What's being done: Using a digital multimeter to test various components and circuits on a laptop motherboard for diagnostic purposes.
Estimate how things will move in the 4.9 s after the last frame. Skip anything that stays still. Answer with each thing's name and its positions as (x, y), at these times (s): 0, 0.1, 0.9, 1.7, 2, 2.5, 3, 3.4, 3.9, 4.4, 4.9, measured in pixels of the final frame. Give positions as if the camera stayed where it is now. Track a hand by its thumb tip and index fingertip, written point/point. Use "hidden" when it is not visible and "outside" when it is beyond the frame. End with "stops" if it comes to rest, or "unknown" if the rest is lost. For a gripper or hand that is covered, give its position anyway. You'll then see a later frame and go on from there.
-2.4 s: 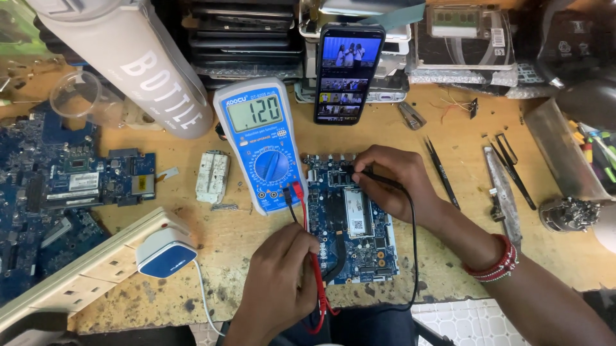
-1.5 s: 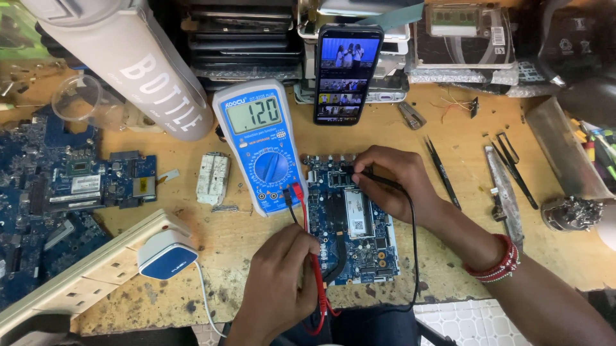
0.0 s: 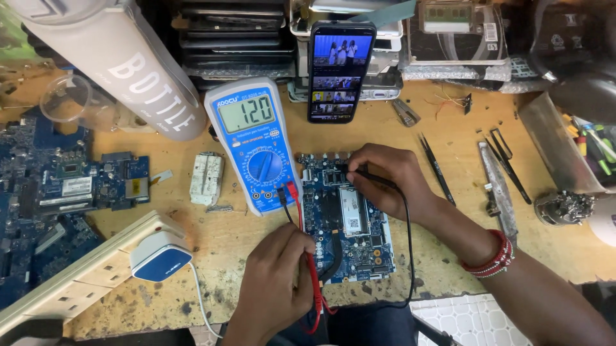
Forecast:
right hand: (347, 175)/(348, 173) (347, 175)/(348, 173) (361, 168)/(360, 170) stops

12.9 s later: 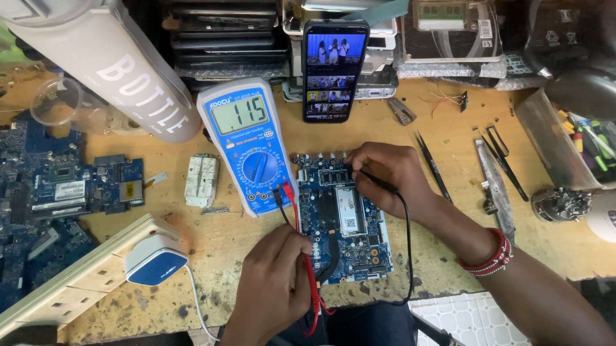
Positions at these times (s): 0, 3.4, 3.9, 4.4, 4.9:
black multimeter probe: (374, 179) (373, 178) (371, 181) (361, 177) (366, 176)
red multimeter probe: (312, 277) (290, 268) (290, 268) (290, 268) (303, 274)

